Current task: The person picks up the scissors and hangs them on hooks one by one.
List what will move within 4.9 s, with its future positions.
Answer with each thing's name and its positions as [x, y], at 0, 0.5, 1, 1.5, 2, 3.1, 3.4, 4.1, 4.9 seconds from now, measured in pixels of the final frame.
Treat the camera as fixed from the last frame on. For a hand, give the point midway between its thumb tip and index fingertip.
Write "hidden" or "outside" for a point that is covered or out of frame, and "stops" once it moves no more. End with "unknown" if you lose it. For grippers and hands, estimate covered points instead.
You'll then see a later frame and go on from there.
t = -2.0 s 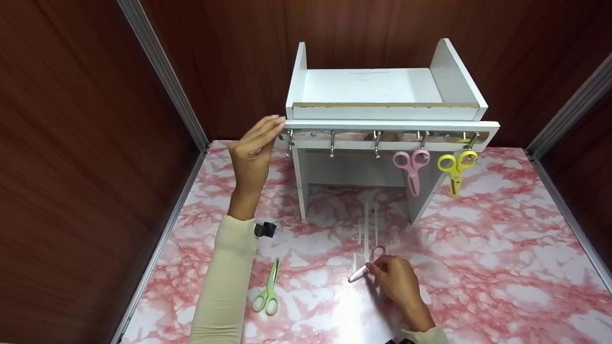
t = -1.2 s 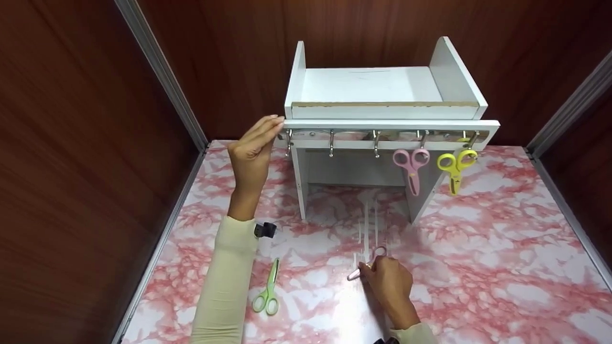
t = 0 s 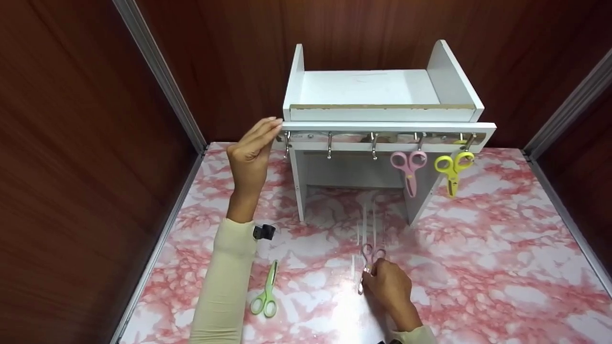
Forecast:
pink scissors: [368, 267] [368, 266] [368, 266] [367, 266] [369, 265] [367, 264] [366, 260] [367, 250] [374, 234]
right hand: [375, 273] [376, 271] [379, 272] [379, 271] [383, 269] [387, 282] [386, 276] [385, 267] [390, 253]

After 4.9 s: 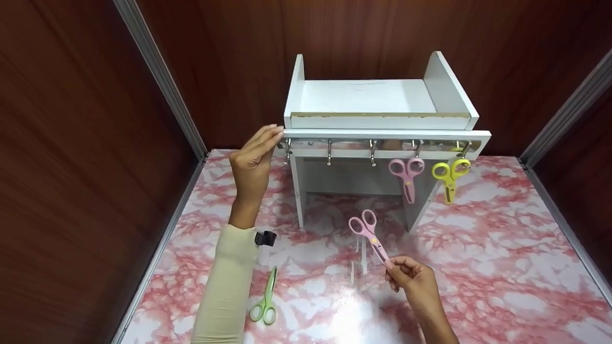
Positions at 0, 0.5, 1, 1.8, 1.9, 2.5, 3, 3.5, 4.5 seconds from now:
pink scissors: [373, 240] [375, 233] [377, 228] [380, 215] [379, 213] [379, 201] [380, 194] [378, 192] [377, 189]
right hand: [389, 259] [392, 254] [394, 249] [397, 237] [398, 235] [399, 224] [398, 217] [396, 214] [394, 211]

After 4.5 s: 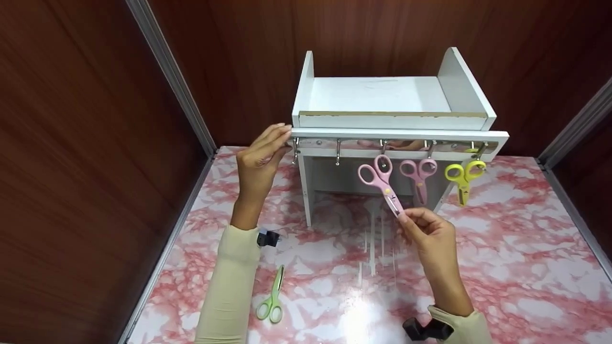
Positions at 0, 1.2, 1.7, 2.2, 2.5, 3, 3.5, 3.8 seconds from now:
pink scissors: [386, 190] [384, 192] [383, 188] [384, 187] [383, 186] [377, 182] stops
right hand: [404, 213] [398, 211] [398, 209] [398, 208] [396, 207] [398, 206] [432, 198] unknown

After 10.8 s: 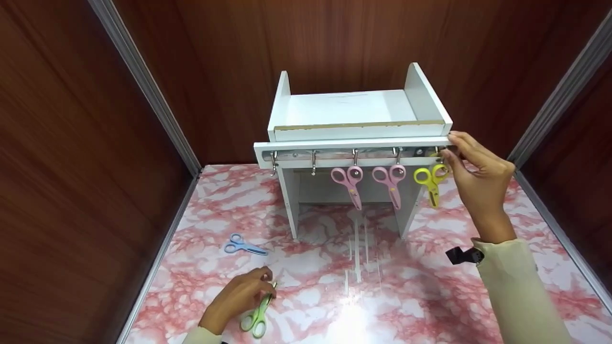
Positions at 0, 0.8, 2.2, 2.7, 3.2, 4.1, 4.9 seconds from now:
green scissors: [261, 310] [264, 306] [263, 284] [267, 270] [276, 258] [289, 246] [298, 227]
left hand: [275, 290] [260, 295] [261, 286] [268, 274] [277, 265] [296, 253] [309, 239]

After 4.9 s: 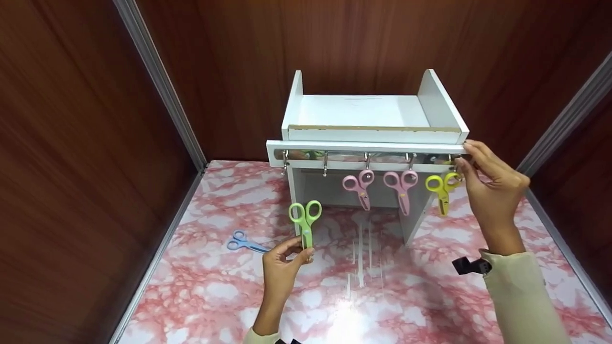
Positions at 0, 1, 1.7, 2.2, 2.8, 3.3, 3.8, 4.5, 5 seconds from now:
green scissors: [306, 227] [311, 212] [314, 201] [318, 195] [315, 193] [316, 194] [317, 196] [319, 195] [322, 194]
left hand: [315, 241] [320, 227] [323, 218] [323, 215] [320, 214] [323, 213] [324, 215] [326, 215] [330, 216]

